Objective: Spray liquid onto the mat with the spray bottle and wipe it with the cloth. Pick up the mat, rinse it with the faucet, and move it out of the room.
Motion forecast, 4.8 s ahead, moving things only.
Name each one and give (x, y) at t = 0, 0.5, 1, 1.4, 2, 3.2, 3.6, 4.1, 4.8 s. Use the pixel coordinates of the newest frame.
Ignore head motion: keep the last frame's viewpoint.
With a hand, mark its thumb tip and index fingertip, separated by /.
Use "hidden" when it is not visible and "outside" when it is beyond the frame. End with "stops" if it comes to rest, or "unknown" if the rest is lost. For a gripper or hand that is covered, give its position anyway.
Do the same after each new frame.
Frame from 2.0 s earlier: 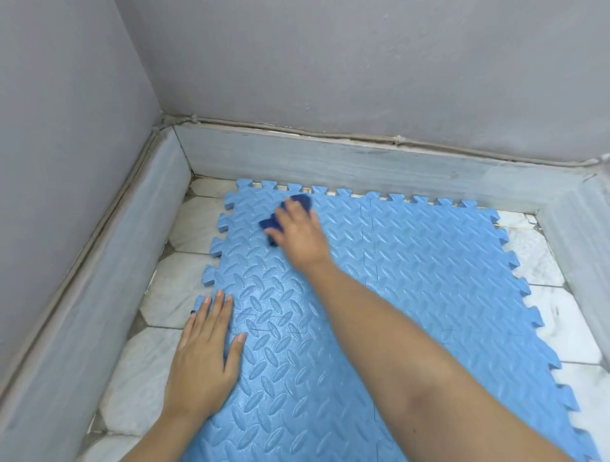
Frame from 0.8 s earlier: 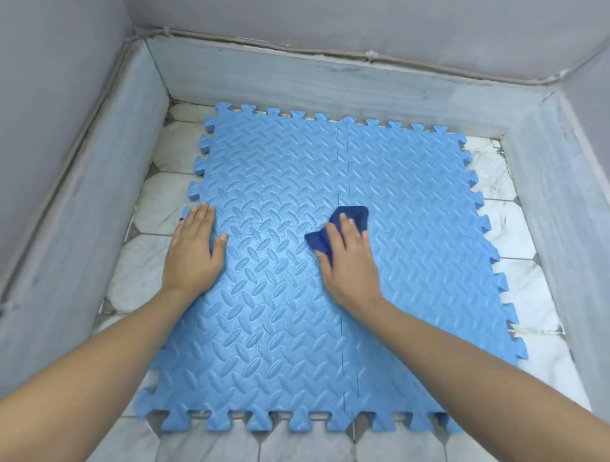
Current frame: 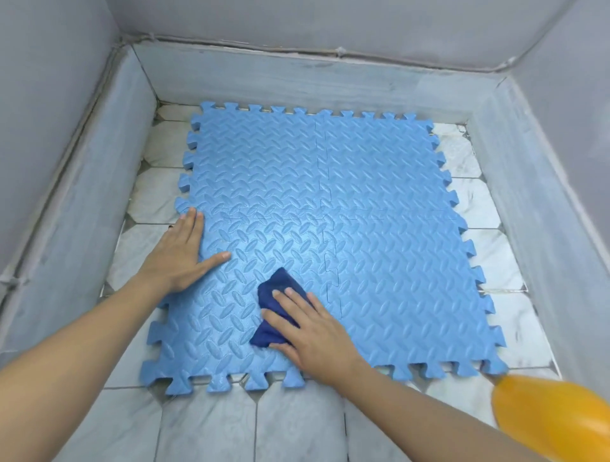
blue foam puzzle mat: (329, 221) (329, 221) (329, 221) (329, 221) (329, 221) (329, 221) (329, 221) (313, 237) (318, 229)
dark blue cloth: (279, 307) (397, 307) (379, 214) (283, 192) (341, 123) (450, 338) outside outside outside
left hand: (225, 253)/(197, 212) (227, 256)/(204, 230) (233, 268)/(214, 239) (233, 266)/(215, 238) (231, 264)/(215, 239) (229, 269)/(210, 242) (225, 263)/(205, 240) (224, 264)/(180, 246) (163, 217)/(158, 238)
right hand: (275, 340)/(270, 311) (360, 310)/(368, 280) (359, 231)/(367, 210) (264, 221)/(269, 199) (323, 140)/(348, 129) (420, 307)/(414, 281) (476, 398)/(470, 363) (470, 327)/(482, 312) (501, 249)/(486, 285)

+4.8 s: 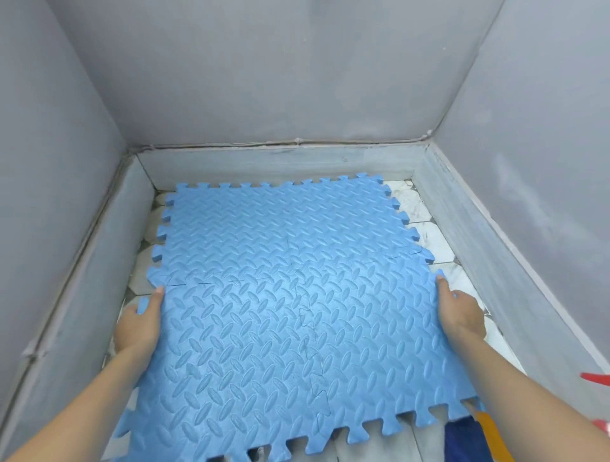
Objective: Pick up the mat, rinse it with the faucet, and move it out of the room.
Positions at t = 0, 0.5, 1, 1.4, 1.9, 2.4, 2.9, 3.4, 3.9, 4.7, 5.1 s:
blue foam puzzle mat: (297, 281) (300, 183) (292, 183) (290, 177) (296, 177) (311, 177) (310, 177) (323, 176) (327, 175) (261, 184) (346, 165)
left hand: (160, 285)/(155, 305) (135, 181)/(138, 199) (173, 138)/(145, 142) (136, 35)/(124, 61) (144, 31)/(140, 47) (173, 54)/(173, 73) (174, 44)/(176, 72) (192, 32)/(197, 60) (195, 20)/(197, 47) (97, 22)/(101, 35) (216, 24)/(217, 45)
right hand: (447, 277)/(444, 311) (460, 203)/(446, 232) (412, 168)/(427, 163) (417, 48)/(435, 53) outside outside outside outside outside outside outside

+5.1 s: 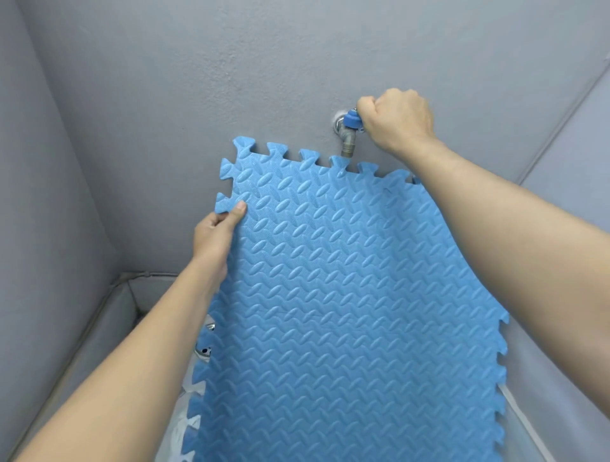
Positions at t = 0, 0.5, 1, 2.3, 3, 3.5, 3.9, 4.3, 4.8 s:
blue foam puzzle mat: (357, 324) (324, 324) (286, 333) (294, 329) (293, 338) (295, 343) (301, 366) (488, 244) hidden
blue faucet handle: (377, 119) (377, 120) (391, 108) stops
left hand: (246, 200)/(243, 214) (203, 203)/(201, 213) (141, 203)/(140, 212) (161, 203)/(151, 220) (164, 209)/(144, 225) (150, 200)/(137, 219) (156, 190)/(125, 183) (140, 109)/(112, 112) unknown
right hand: (375, 98)/(384, 125) (376, 97)/(384, 120) (389, 230)/(416, 221) (245, 418)/(246, 383) (396, 253)/(424, 238) (434, 272)/(439, 287) (443, 235)/(452, 234) outside outside

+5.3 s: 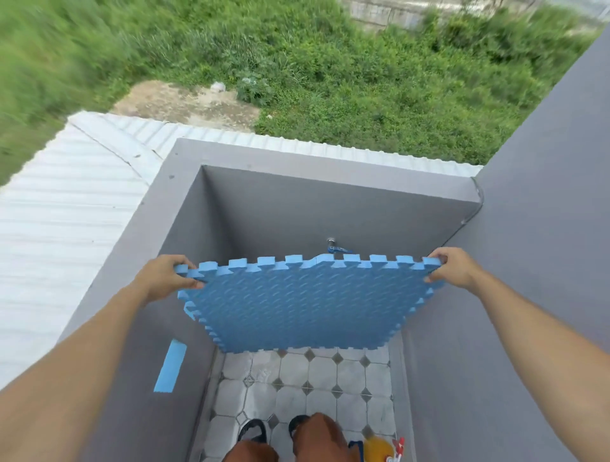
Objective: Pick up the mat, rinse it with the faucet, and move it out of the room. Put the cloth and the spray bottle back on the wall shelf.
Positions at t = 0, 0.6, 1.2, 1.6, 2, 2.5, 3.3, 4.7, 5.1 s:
blue foam puzzle mat: (307, 308) (279, 362) outside outside hidden hidden outside outside outside
left hand: (201, 289)/(192, 278) (139, 453)/(110, 442) outside unknown
right hand: (430, 286)/(428, 271) (359, 263)/(349, 255) (266, 415)/(249, 409) outside unknown

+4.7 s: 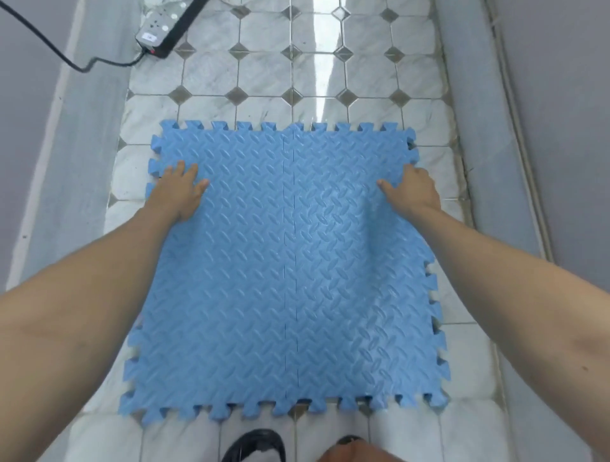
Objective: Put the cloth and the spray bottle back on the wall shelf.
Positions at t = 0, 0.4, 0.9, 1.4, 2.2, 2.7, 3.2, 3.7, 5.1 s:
blue foam puzzle mat: (290, 262) (299, 275) (299, 275) (299, 275) hidden hidden hidden hidden hidden
left hand: (205, 182)/(190, 165) (110, 131)/(128, 109) unknown
right hand: (381, 180)/(406, 172) (563, 203)/(573, 191) unknown

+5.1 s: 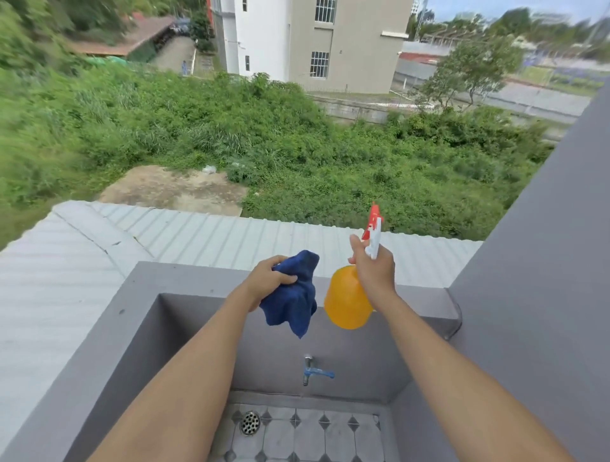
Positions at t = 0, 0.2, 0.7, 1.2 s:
dark blue cloth: (291, 293) (291, 274) (284, 284) (283, 285)
orange spray bottle: (356, 283) (340, 264) (342, 257) (344, 261)
left hand: (293, 279)/(298, 267) (293, 263)/(297, 255) (281, 273)/(274, 260) (288, 277)/(284, 264)
right hand: (356, 237)/(355, 251) (338, 226)/(340, 239) (344, 234)/(345, 245) (346, 247)/(347, 257)

